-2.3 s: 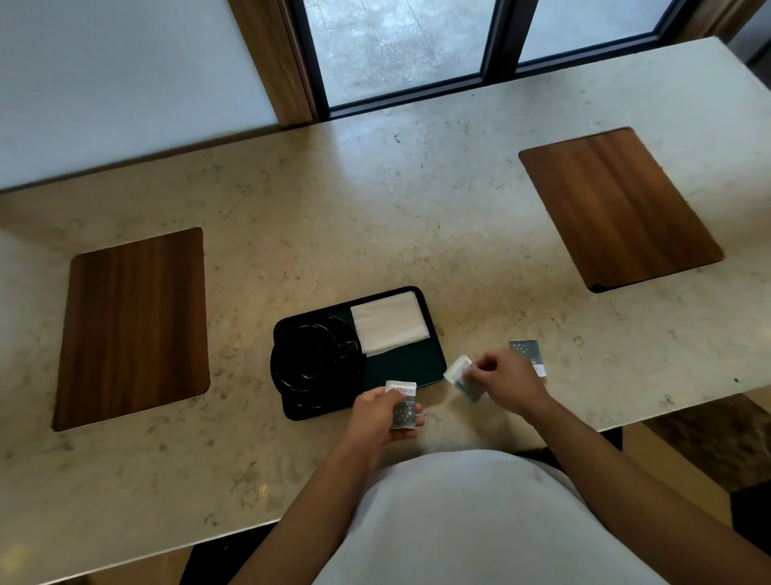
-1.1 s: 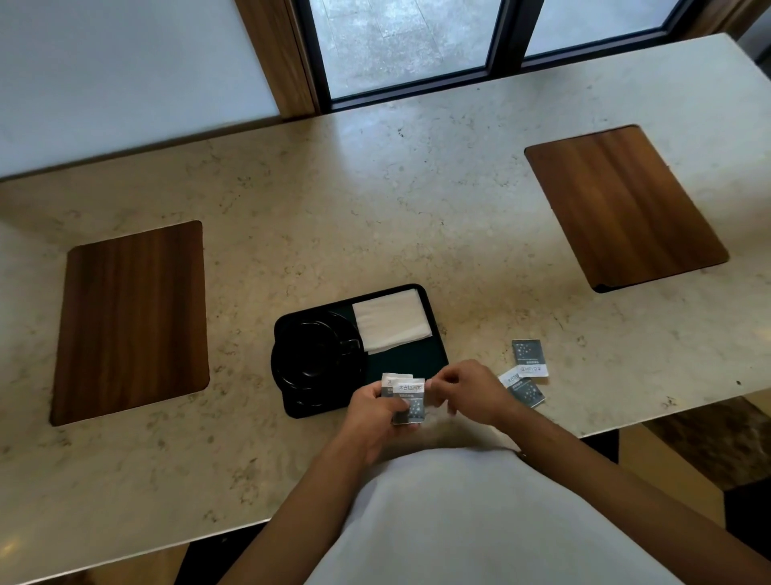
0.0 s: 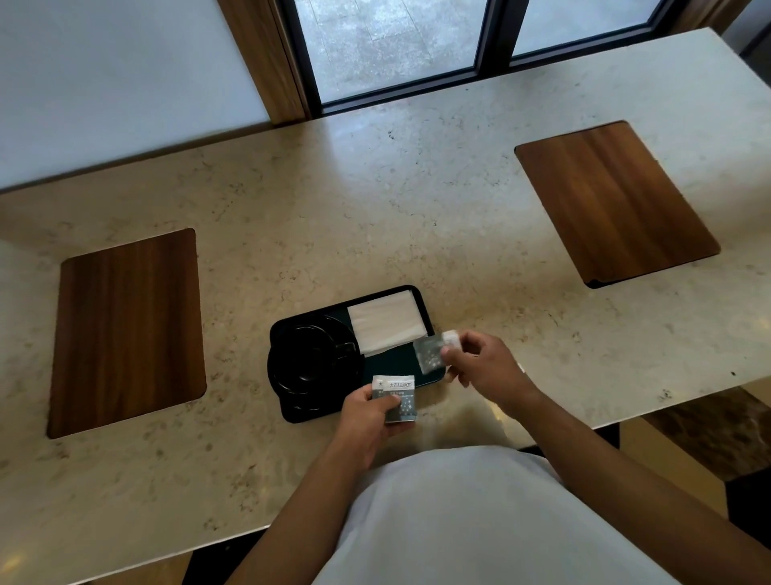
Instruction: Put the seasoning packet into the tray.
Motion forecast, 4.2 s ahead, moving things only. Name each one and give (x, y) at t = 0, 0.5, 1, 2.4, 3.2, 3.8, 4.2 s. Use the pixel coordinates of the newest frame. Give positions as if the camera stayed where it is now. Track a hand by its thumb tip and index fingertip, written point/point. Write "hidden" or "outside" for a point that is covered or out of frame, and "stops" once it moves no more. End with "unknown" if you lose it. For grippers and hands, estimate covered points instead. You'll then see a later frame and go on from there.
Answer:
stack of grey-and-white seasoning packets: (394, 398) (397, 392) (392, 392) (390, 391) (396, 384) (393, 365) (400, 364)
grey-and-white seasoning packet: (437, 351) (418, 393) (399, 394) hidden hidden hidden hidden
grey-and-white seasoning packet: (515, 386) (515, 386) hidden (419, 387) (410, 383) (404, 361) (408, 360)
left hand: (398, 401)/(398, 389) (400, 393)/(404, 382) (396, 407)/(393, 387) (402, 402)/(397, 383) (391, 389)/(390, 378) (378, 375)/(383, 368) (382, 370)/(389, 370)
right hand: (445, 348)/(443, 349) (412, 387)/(411, 355) (495, 361)/(507, 347) (411, 381)/(419, 377) (403, 381)/(405, 377) (399, 362)/(403, 363) (407, 360)/(415, 363)

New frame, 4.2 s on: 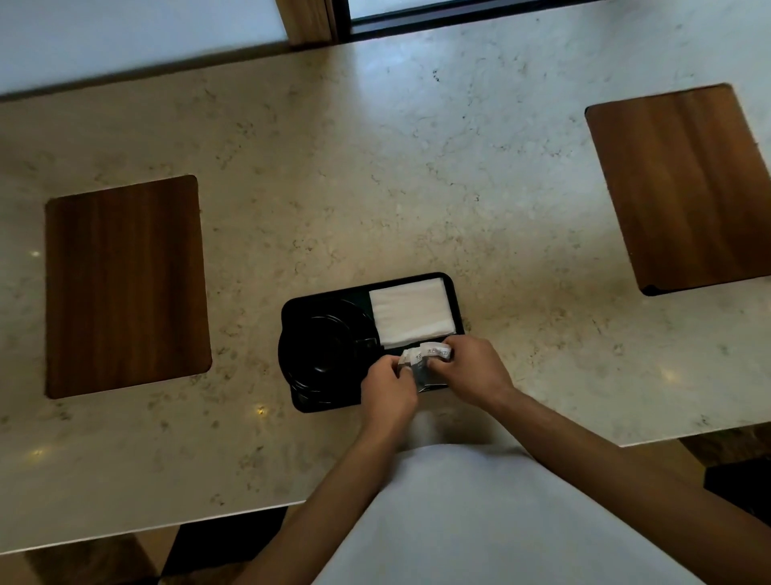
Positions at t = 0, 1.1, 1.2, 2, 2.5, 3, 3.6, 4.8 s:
left hand: (403, 367)/(410, 367) (425, 404)/(424, 364) (434, 400)/(431, 363) (445, 411)/(425, 362) (444, 409)/(424, 356) (382, 406)/(394, 401) (289, 372)/(287, 368) (267, 345)/(274, 339)
right hand: (431, 358)/(438, 360) (444, 372)/(443, 355) (445, 371)/(445, 354) (448, 373)/(449, 354) (447, 374)/(449, 348) (401, 377)/(399, 353) (374, 357)/(383, 329) (372, 345)/(375, 339)

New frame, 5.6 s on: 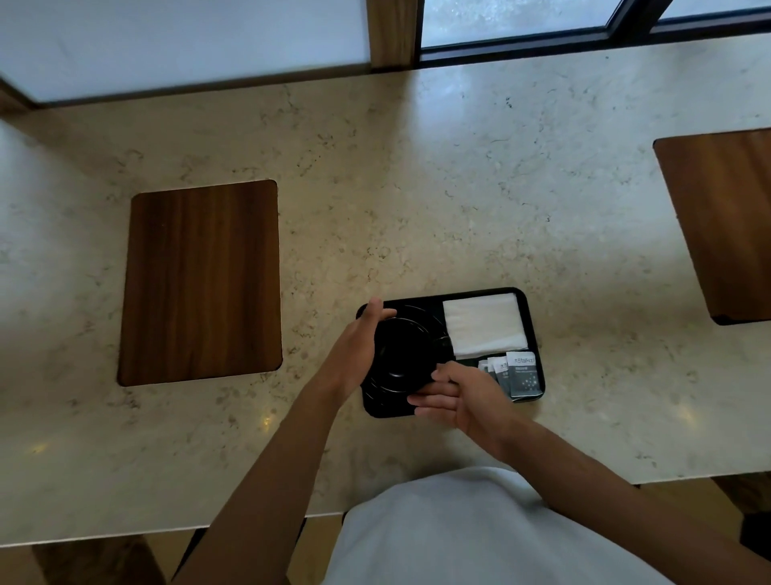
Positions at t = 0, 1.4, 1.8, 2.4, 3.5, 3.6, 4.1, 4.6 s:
stack of grey-and-white seasoning packets: (508, 375) (508, 375) (508, 375) (514, 390) (556, 372) stops
left hand: (379, 294)/(405, 311) (363, 354)/(368, 351) (371, 369)/(355, 345) (509, 407)/(497, 374) (503, 383)/(489, 331) (504, 382)/(489, 331) (496, 359)/(485, 309) (476, 361)/(483, 303)
right hand: (431, 379)/(417, 376) (429, 352)/(426, 328) (449, 362)/(446, 340) (527, 382)/(514, 364) (511, 377)/(508, 334) (512, 379)/(507, 336) (522, 335)/(504, 317) (519, 333)/(502, 310)

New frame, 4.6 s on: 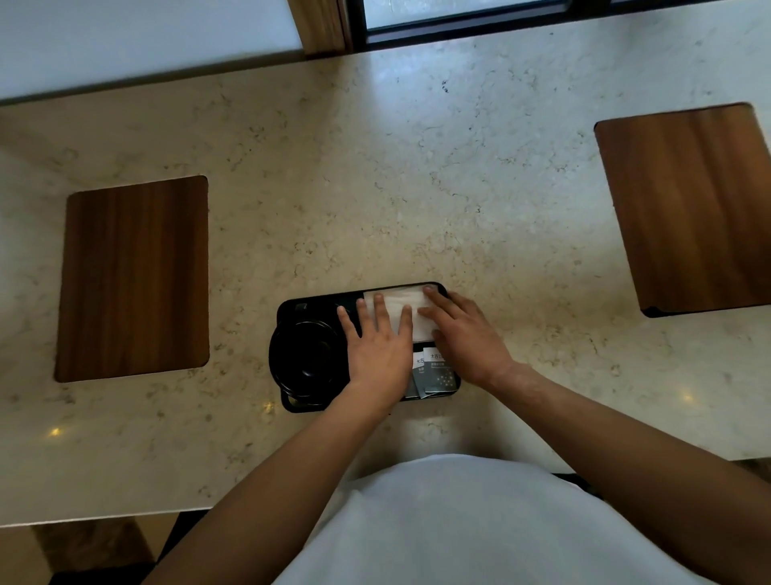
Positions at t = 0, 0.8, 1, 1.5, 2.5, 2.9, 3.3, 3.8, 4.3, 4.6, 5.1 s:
stack of grey-and-white seasoning packets: (430, 374) (430, 374) (430, 374) (425, 376) (393, 381) stops
left hand: (397, 356)/(403, 298) (403, 359)/(407, 320) (421, 391)/(437, 362) (405, 414)/(413, 388) (396, 411)/(398, 382) (390, 400)/(386, 377) (392, 398)/(387, 369) (400, 404)/(392, 364) (401, 406)/(396, 365) (401, 408)/(397, 364) (406, 414)/(398, 365)
right hand: (437, 329)/(423, 304) (441, 333)/(422, 308) (453, 346)/(438, 323) (451, 390)/(442, 372) (420, 388)/(413, 377) (400, 391)/(400, 373) (389, 390)/(387, 361) (390, 386)/(389, 357) (410, 386)/(397, 362) (408, 386)/(397, 364) (405, 381)/(400, 361)

